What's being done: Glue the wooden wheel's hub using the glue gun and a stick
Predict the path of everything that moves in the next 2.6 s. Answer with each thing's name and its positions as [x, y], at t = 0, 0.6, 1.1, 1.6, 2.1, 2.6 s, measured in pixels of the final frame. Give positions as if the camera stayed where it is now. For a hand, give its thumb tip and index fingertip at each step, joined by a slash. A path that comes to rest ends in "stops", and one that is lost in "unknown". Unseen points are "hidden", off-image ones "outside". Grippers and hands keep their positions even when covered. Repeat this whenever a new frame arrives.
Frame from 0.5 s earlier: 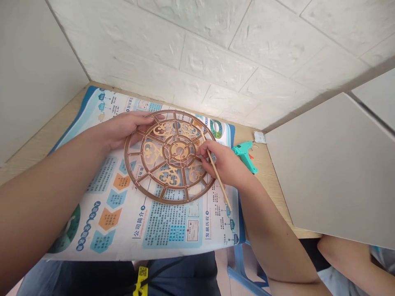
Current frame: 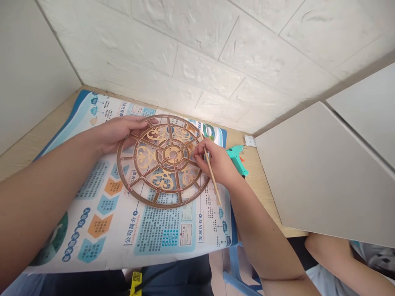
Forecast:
right hand: [198, 157]/[201, 156] [196, 164]/[197, 162] [197, 155]/[200, 157] [203, 145]/[208, 146] [201, 150]/[206, 145] [199, 147]/[206, 142]

